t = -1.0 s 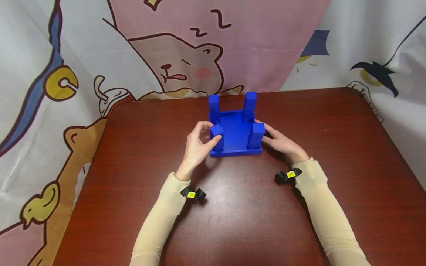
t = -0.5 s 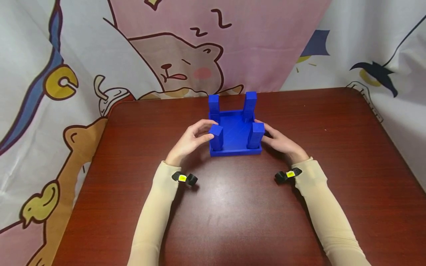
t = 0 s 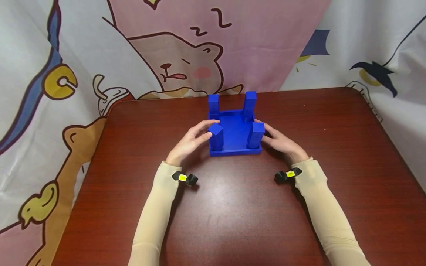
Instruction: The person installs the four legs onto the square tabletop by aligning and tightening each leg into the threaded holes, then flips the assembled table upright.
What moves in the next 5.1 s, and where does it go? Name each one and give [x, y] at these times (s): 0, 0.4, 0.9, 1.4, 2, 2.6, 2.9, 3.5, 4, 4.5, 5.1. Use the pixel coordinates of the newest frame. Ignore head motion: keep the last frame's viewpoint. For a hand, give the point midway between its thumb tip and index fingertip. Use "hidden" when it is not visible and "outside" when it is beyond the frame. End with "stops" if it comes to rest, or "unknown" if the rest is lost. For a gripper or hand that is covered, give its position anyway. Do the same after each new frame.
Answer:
blue square tabletop with attached legs: [235, 134] [235, 134] [235, 134] [235, 134] [235, 134] [235, 134] [235, 134] [236, 133] [238, 130] [237, 130] [236, 124]
blue table leg: [216, 137] [216, 137] [217, 137] [216, 138] [216, 137] [216, 138] [216, 138] [216, 133] [216, 122] [212, 114] [210, 103]
left hand: [220, 128] [220, 131] [220, 135] [217, 136] [220, 134] [221, 133] [220, 133] [219, 124] [216, 106] [208, 104] [215, 129]

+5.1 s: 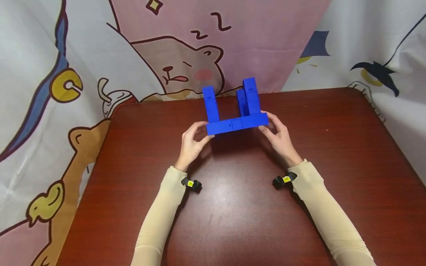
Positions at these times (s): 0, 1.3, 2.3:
blue square tabletop with attached legs: [236, 125] [215, 126] [206, 106]
blue table leg: [211, 104] hidden [191, 135]
left hand: [216, 130] [193, 111] [188, 100]
right hand: [266, 119] [244, 107] [233, 95]

